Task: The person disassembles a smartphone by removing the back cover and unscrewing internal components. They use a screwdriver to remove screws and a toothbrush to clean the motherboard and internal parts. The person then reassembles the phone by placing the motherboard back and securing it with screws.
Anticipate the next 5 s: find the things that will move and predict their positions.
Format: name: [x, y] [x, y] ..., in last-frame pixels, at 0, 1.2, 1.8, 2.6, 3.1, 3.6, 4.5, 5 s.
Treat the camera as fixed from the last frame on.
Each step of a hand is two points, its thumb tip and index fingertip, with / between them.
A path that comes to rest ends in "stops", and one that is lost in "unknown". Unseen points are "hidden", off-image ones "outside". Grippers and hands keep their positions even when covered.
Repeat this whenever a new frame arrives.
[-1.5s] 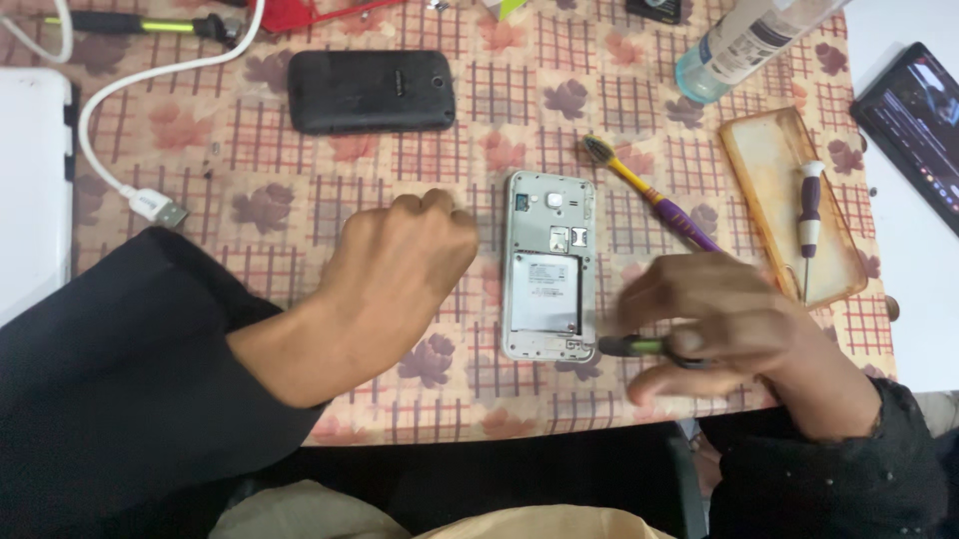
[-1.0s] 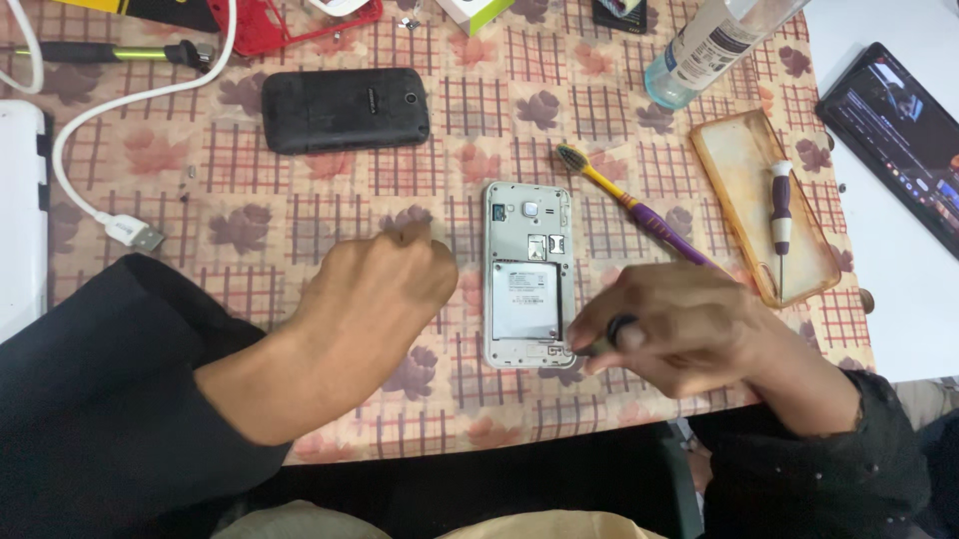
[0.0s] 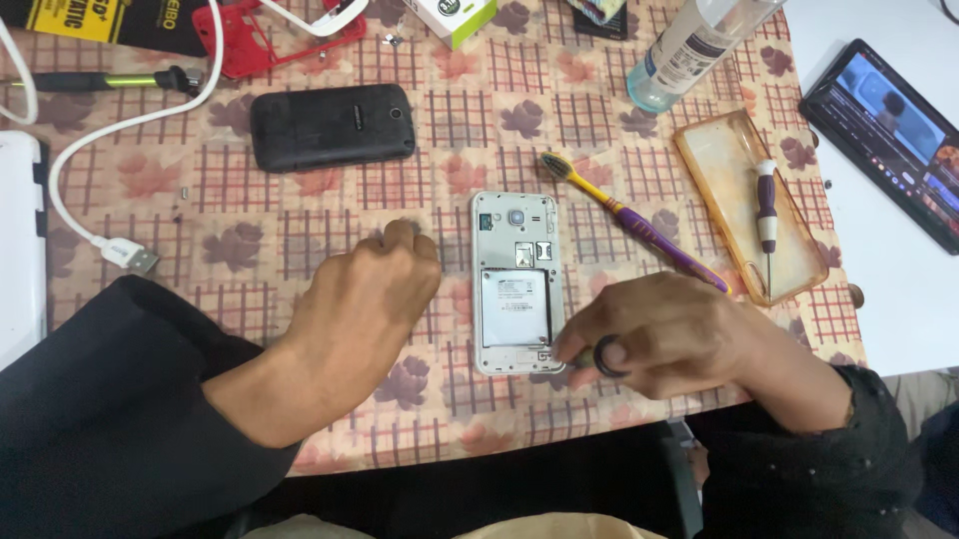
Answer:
green and black screwdriver: [590, 356] [604, 333] [690, 352] [647, 386] [650, 379] [597, 390] [589, 386] [561, 357]
left hand: [368, 273]/[382, 256] [443, 257]/[451, 245] [519, 347]/[517, 332] [531, 358]/[549, 312] [536, 369]/[553, 308] [526, 360]/[508, 262] [473, 248]/[477, 239] [426, 268]/[423, 261]
right hand: [594, 377]/[607, 347] [602, 379]/[611, 311] [644, 378]/[639, 338] [733, 410]/[604, 367] [738, 392]/[608, 364] [654, 394]/[562, 382] [593, 407]/[553, 383] [555, 393]/[592, 349]

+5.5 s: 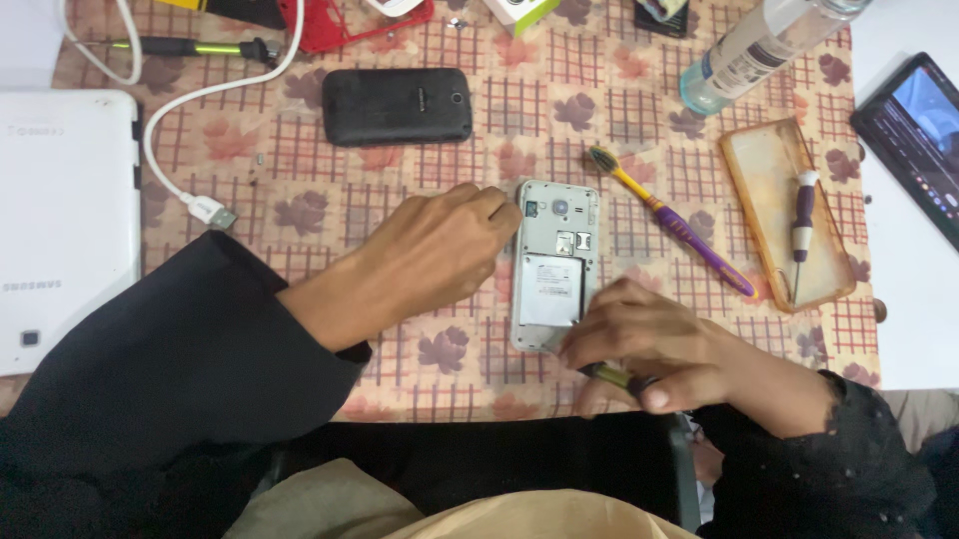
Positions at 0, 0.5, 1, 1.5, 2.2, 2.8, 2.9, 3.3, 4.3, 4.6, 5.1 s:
green and black screwdriver: [611, 376] [594, 372] [547, 353] [574, 351] [573, 353] [670, 316] [668, 316] [667, 324] [603, 349] [596, 355] [576, 331]
left hand: [477, 237]/[499, 220] [533, 276]/[549, 262] [537, 287]/[551, 268] [532, 287]/[553, 270] [543, 291]/[548, 265] [542, 303]/[556, 253] [545, 307]/[558, 256] [546, 311]/[564, 263] [522, 246]/[522, 193] [530, 267]/[530, 201] [474, 248]/[483, 244]
right hand: [616, 386]/[588, 366] [602, 389]/[592, 367] [544, 370]/[551, 354] [570, 379]/[594, 348] [555, 389]/[592, 339] [605, 346]/[630, 291] [602, 349]/[624, 295] [601, 351]/[620, 295] [653, 345]/[574, 346] [641, 347]/[565, 348] [605, 390]/[546, 360]

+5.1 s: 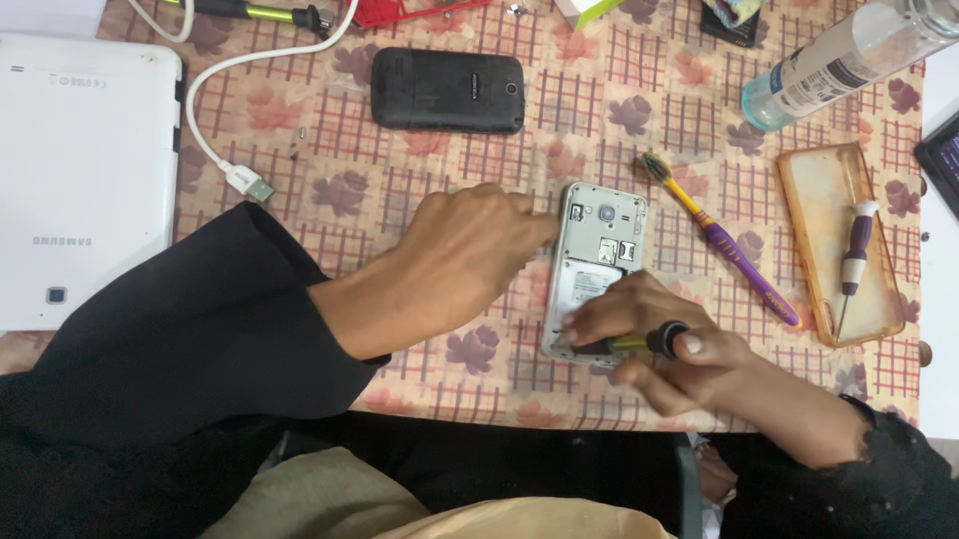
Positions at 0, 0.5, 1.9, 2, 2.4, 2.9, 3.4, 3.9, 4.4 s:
green and black screwdriver: [625, 343] [624, 379] [619, 366] [618, 366] [616, 346] [709, 343] [712, 325] [710, 319] [756, 172]
left hand: [519, 241]/[528, 238] [515, 253]/[535, 245] [589, 280]/[601, 258] [588, 281]/[601, 258] [593, 288]/[603, 259] [589, 289]/[601, 259] [590, 298]/[605, 263] [596, 309]/[608, 259] [591, 284]/[605, 227]
right hand: [651, 409]/[589, 368] [623, 409]/[598, 362] [604, 397]/[651, 362] [599, 395]/[649, 369] [587, 389]/[659, 348] [627, 362]/[679, 318] [635, 329]/[675, 298] [642, 322]/[708, 293] [696, 179]/[830, 142]

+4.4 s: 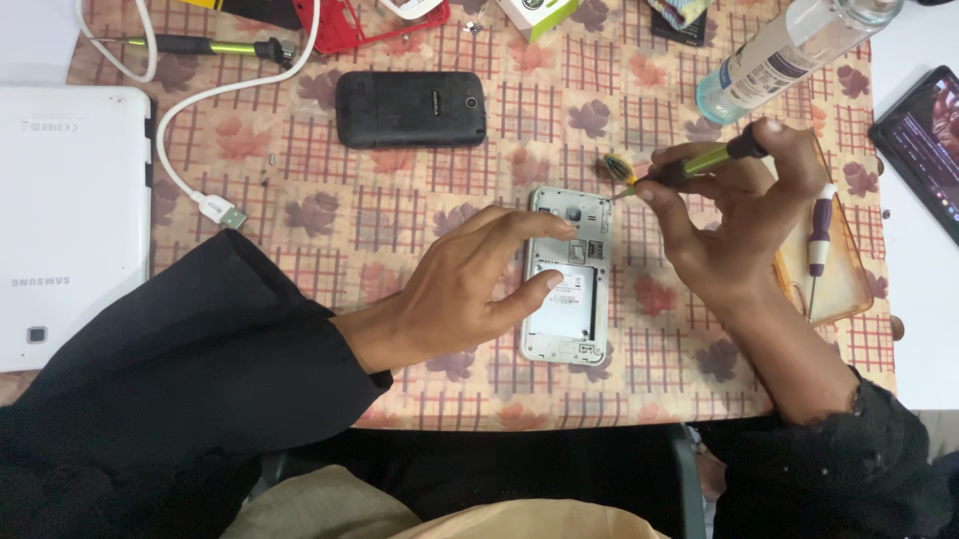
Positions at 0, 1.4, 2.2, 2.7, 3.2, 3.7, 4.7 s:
green and black screwdriver: [695, 165] [650, 245] [638, 266] [628, 279] [635, 275] [638, 259] [660, 257]
left hand: [555, 284]/[562, 229] [546, 274]/[558, 225] [547, 266]/[554, 228] [543, 267]/[549, 225] [538, 267]/[548, 223] [547, 266]/[555, 223] [550, 269]/[556, 229]
right hand: [646, 176]/[751, 132] [621, 268]/[689, 204] [617, 297]/[647, 237] [623, 307]/[650, 276] [608, 307]/[653, 262] [628, 302]/[664, 244] [620, 301]/[694, 225]

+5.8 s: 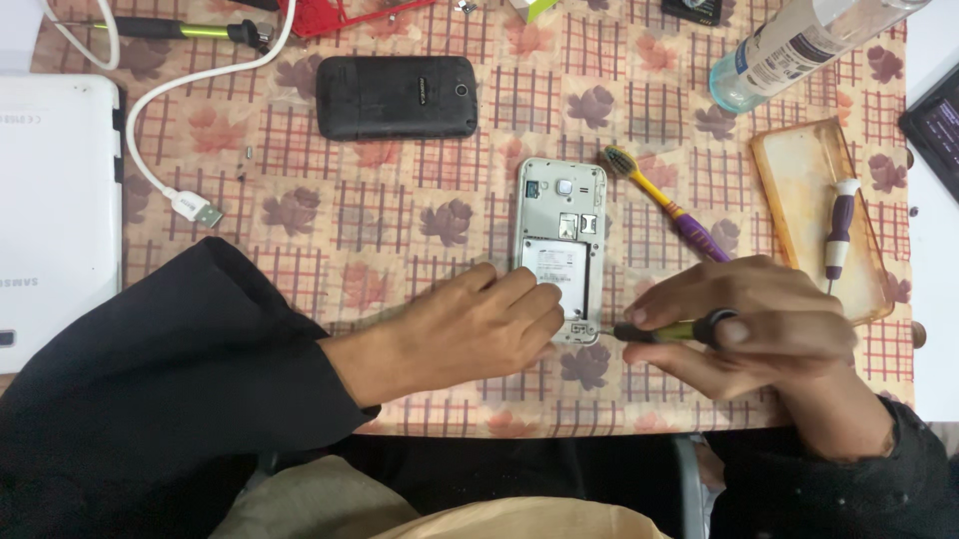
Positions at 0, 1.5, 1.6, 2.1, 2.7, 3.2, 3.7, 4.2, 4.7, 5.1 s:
green and black screwdriver: [670, 331] [652, 342] [644, 344] [658, 340] [655, 326] [645, 339] [635, 332] [644, 336] [649, 345] [636, 344]
left hand: [545, 342]/[519, 313] [551, 351]/[528, 306] [550, 348]/[528, 306] [545, 332]/[529, 306] [547, 335]/[531, 308] [546, 333]/[530, 306] [547, 334]/[527, 310] [548, 337]/[535, 306] stops
right hand: [642, 360]/[717, 313] [679, 360]/[689, 353] [675, 362]/[686, 352] [670, 361]/[686, 345] [650, 356]/[679, 335] [646, 367]/[671, 352] [657, 367]/[675, 344] [643, 357]/[667, 332] [637, 362]/[677, 329] [622, 367]/[665, 340]

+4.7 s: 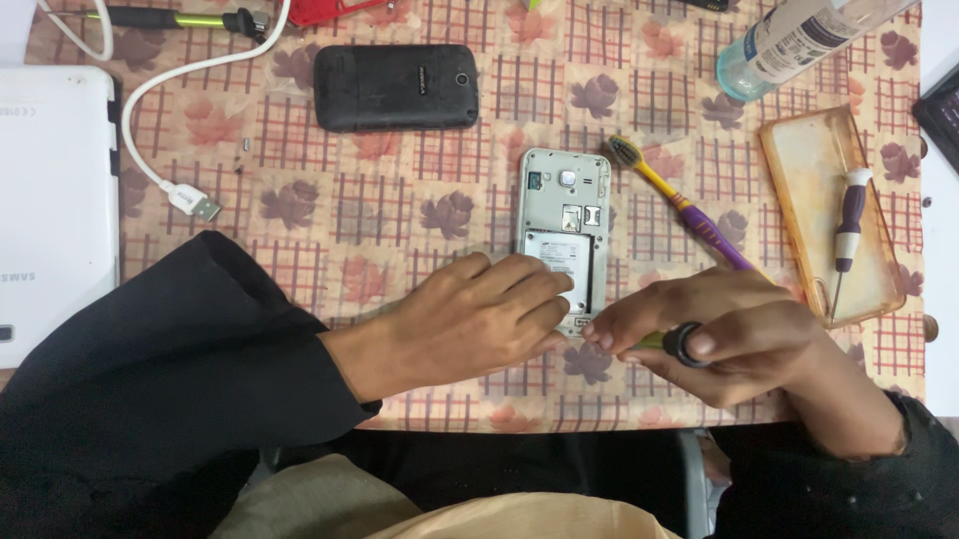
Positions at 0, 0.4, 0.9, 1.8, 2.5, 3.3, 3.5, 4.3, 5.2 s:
green and black screwdriver: [655, 341] [642, 340] [635, 359] [649, 348] [628, 349] [641, 350] [633, 350] [672, 354] [650, 354]
left hand: [554, 336]/[545, 304] [550, 330]/[541, 306] [549, 320]/[538, 302] [541, 306]/[535, 300] [541, 309]/[538, 302] [543, 309]/[538, 303] [544, 315]/[539, 305] [446, 250]/[456, 237] [483, 253]/[475, 245]
right hand: [643, 358]/[685, 325] [627, 363]/[671, 337] [647, 382]/[660, 366] [654, 364]/[655, 356] [633, 373]/[664, 352] [636, 368]/[659, 349] [669, 374]/[652, 358] [652, 363]/[723, 347] [688, 371]/[689, 360]

